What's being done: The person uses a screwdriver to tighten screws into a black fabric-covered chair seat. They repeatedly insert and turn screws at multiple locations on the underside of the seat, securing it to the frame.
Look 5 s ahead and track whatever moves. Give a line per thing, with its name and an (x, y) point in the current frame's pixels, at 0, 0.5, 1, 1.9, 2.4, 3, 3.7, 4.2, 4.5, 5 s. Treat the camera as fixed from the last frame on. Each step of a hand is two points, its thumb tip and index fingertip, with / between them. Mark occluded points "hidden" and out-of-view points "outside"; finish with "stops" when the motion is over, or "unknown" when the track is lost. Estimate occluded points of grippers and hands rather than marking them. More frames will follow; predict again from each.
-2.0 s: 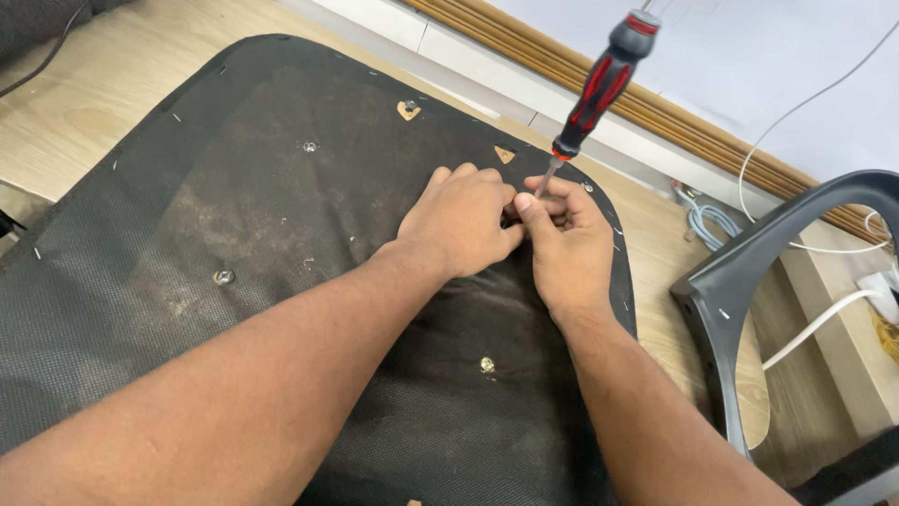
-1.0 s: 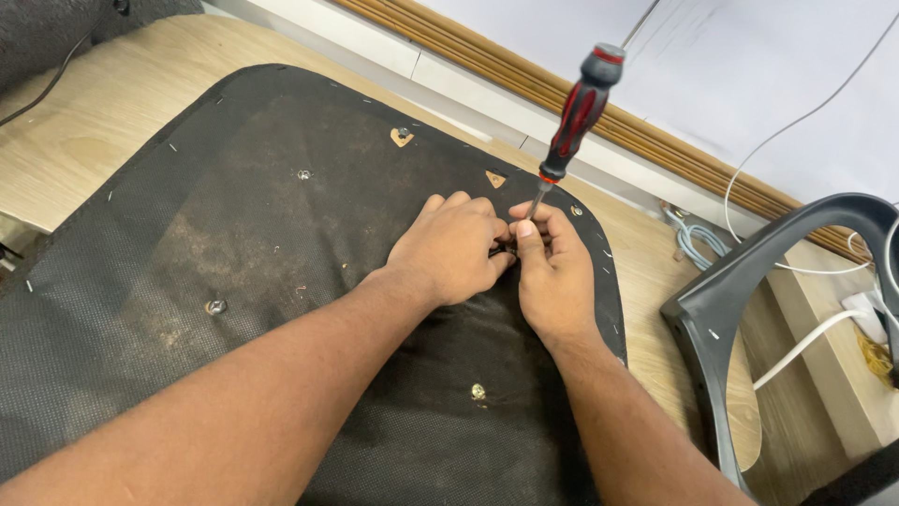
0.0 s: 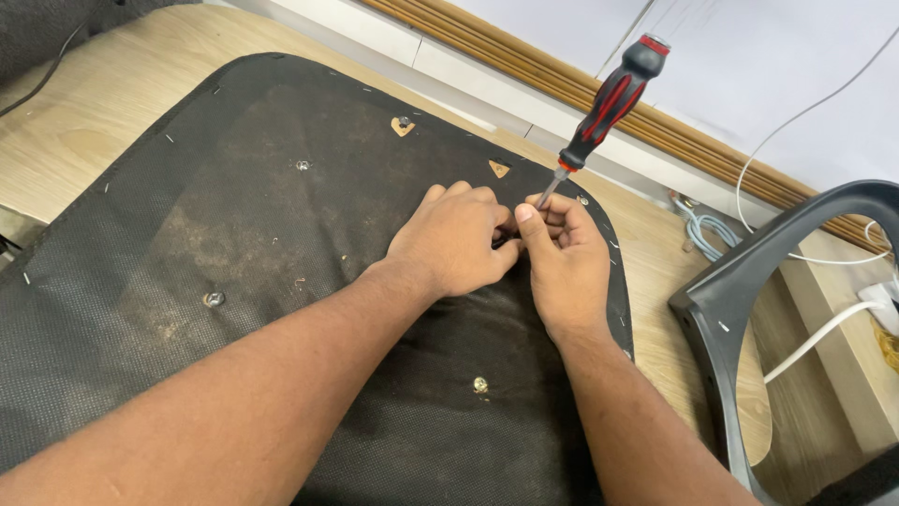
red and black screwdriver: (589, 135) (587, 133) (594, 143) (589, 133) (607, 140) (626, 161) (608, 150) (589, 142) (601, 141) (607, 145)
left hand: (516, 247)/(500, 236) (510, 243)/(496, 241) (512, 245)/(497, 239) (516, 242)/(498, 237) (501, 237)/(504, 232) (505, 238)/(503, 235) (525, 245)/(499, 234) (519, 245)/(504, 233) stops

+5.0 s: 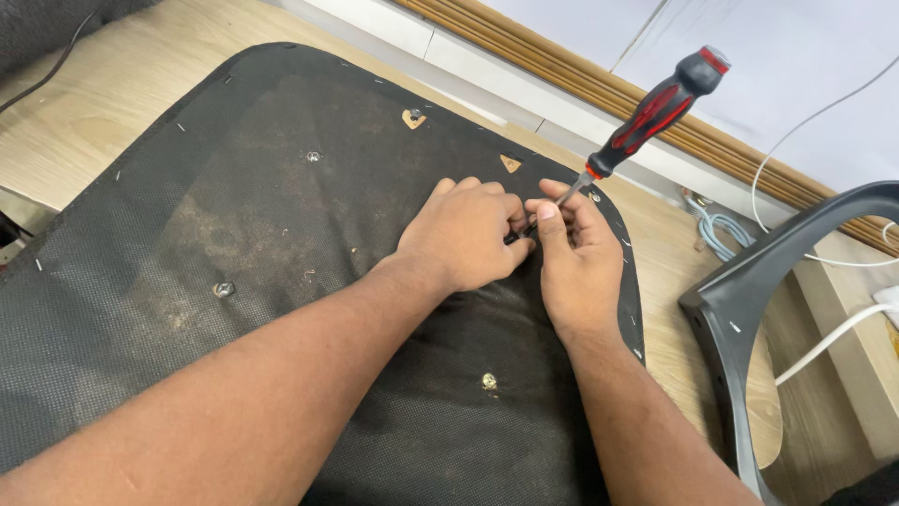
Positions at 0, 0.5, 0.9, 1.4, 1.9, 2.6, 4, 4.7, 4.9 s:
red and black screwdriver: (624, 142) (609, 143) (623, 145) (613, 135) (653, 156) (576, 169) (453, 169) stops
left hand: (527, 248)/(513, 235) (525, 256)/(509, 236) (527, 249)/(515, 234) (530, 254)/(513, 236) (527, 246)/(518, 236) (515, 231)/(509, 210) (514, 212)/(520, 199) (527, 193)/(529, 156) (535, 189)/(535, 184)
right hand: (543, 207)/(541, 188) (542, 211)/(536, 193) (543, 206)/(541, 195) (550, 212)/(542, 195) (565, 207)/(563, 195) (556, 203)/(551, 202) (531, 232)/(525, 216) (534, 200)/(533, 202) (538, 190)/(538, 186)

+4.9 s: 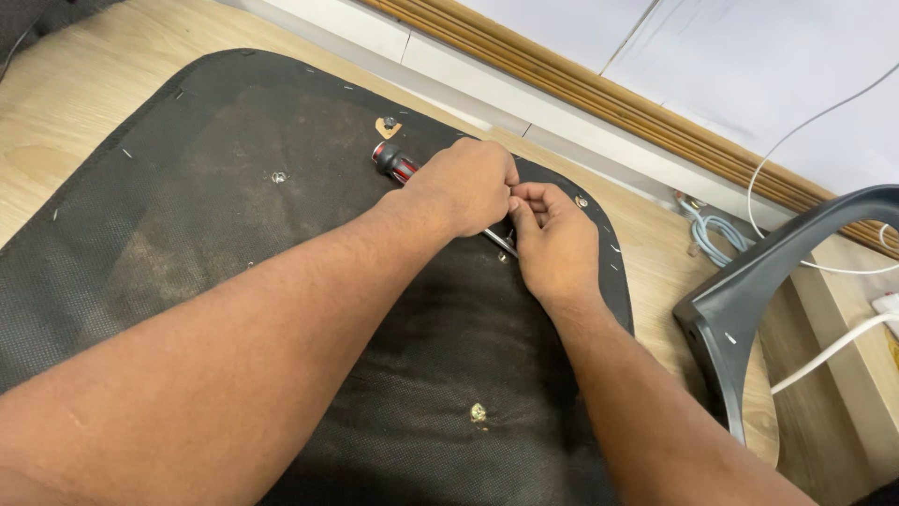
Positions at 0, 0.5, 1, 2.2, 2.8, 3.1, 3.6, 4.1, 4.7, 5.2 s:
left hand: (509, 200)/(510, 195) (487, 205)/(478, 178) (496, 206)/(486, 175) (487, 200)/(478, 191) (487, 201)/(478, 188) (486, 200)/(477, 186) (485, 200)/(477, 187) (485, 196)/(479, 177) (487, 198)/(477, 185) (487, 197)/(486, 178)
right hand: (513, 200)/(513, 197) (507, 186)/(516, 186) (509, 168)/(513, 156) (504, 170)/(505, 163) (504, 170)/(519, 177) (505, 169)/(515, 175) (503, 165)/(515, 163) (504, 166)/(503, 161) (509, 163)/(516, 148) (508, 178)/(510, 171)

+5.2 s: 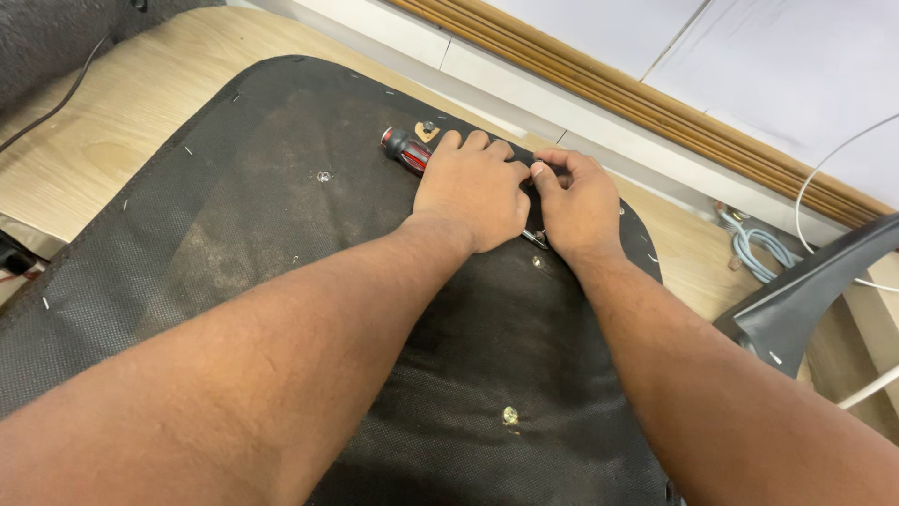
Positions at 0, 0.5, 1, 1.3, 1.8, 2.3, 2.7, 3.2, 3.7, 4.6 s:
red and black screwdriver: (447, 179) (447, 179) (447, 179) (447, 179) (447, 179) (447, 179) (447, 179) (447, 179) (447, 179) (493, 156)
left hand: (518, 193)/(517, 173) (516, 195)/(515, 176) (515, 194)/(515, 176) (515, 196)/(512, 176) (513, 194)/(509, 179) (516, 194)/(509, 175) (515, 193)/(509, 175) (515, 193)/(509, 174) (514, 192)/(504, 175) (520, 225)/(539, 187)
right hand: (539, 174)/(541, 167) (537, 169)/(547, 168) (538, 170)/(543, 152) (534, 167)/(546, 164) (536, 169)/(546, 151) (537, 169)/(547, 177) (535, 164)/(546, 171) (535, 163)/(539, 164) (531, 168)/(543, 166) (553, 204)/(549, 216)

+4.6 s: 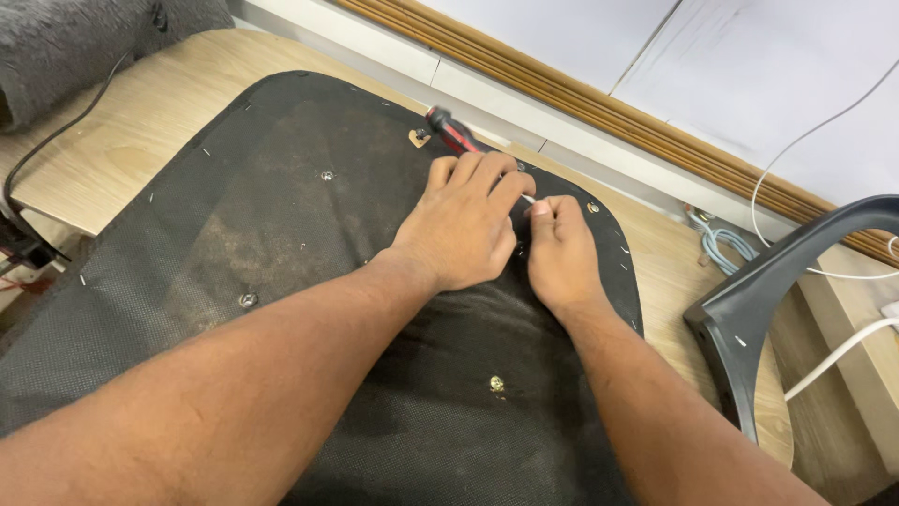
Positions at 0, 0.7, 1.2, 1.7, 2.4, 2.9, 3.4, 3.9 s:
red and black screwdriver: (480, 156) (633, 175) (637, 177) (648, 199) (630, 193) (647, 194) stops
left hand: (506, 225)/(525, 187) (531, 265)/(531, 226) (512, 244)/(508, 235) (508, 230)/(514, 228) (529, 243)/(512, 244) (528, 246)/(514, 243) (531, 246)/(524, 240) (525, 238)/(528, 236)
right hand: (540, 205)/(537, 217) (548, 212)/(562, 204) (546, 217)/(563, 211) (574, 217)/(572, 216) (559, 219)/(558, 221) (575, 215)/(569, 214) stops

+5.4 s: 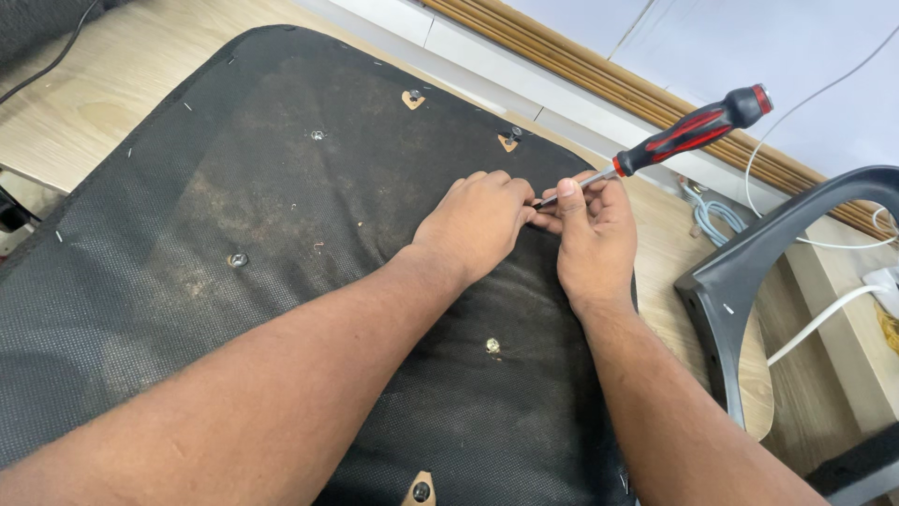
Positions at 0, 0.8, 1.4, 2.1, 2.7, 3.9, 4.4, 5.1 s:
red and black screwdriver: (648, 152) (637, 143) (620, 118) (600, 118) (630, 125) (640, 142) (631, 131) (632, 135)
right hand: (569, 180)/(565, 184) (559, 180)/(557, 177) (553, 178)/(548, 162) (552, 179)/(546, 175) (563, 176)/(555, 161) (572, 176)/(562, 166) (564, 175)/(558, 179) (558, 182)/(552, 166)

